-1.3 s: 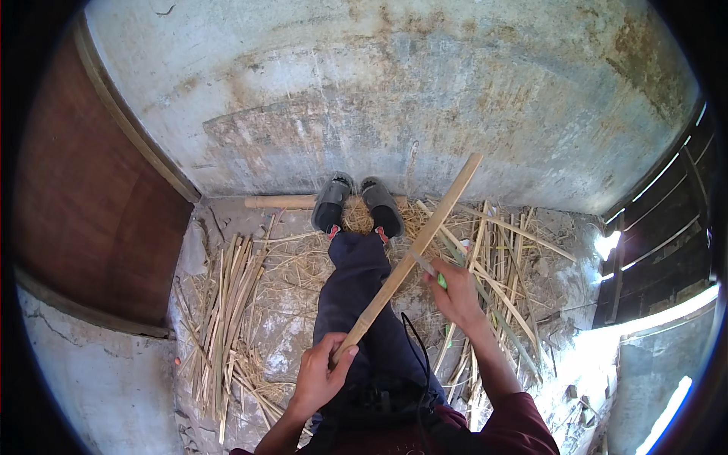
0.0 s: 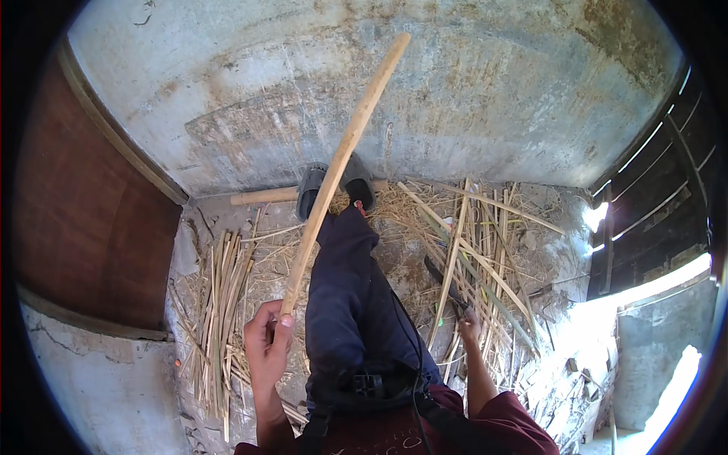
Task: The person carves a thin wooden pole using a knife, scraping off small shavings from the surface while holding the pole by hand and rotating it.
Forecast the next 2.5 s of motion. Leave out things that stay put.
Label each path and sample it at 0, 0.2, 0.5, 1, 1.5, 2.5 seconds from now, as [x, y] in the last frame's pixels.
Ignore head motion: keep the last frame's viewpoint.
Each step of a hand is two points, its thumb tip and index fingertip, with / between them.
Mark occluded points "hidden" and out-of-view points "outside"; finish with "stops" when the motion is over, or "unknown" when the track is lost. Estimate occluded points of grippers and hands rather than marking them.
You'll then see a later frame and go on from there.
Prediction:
long flat wooden pole: [336, 171] [334, 162] [327, 151] [291, 133] [144, 143] [203, 175]
small green-handled knife: [460, 312] [447, 325] [447, 332] stops
dark-bladed machete: [447, 286] [447, 286] [449, 285] [449, 289] [454, 288] [501, 248]
left hand: [288, 315]/[290, 311] [286, 310]/[289, 305] [281, 303]/[285, 299] [263, 269]/[291, 274] [184, 237]/[210, 228] [257, 186]/[274, 171]
right hand: [460, 316]/[461, 319] [448, 328]/[449, 327] [456, 321]/[462, 316] [466, 311]/[476, 307] [465, 315]/[484, 297] [505, 298]/[511, 291]

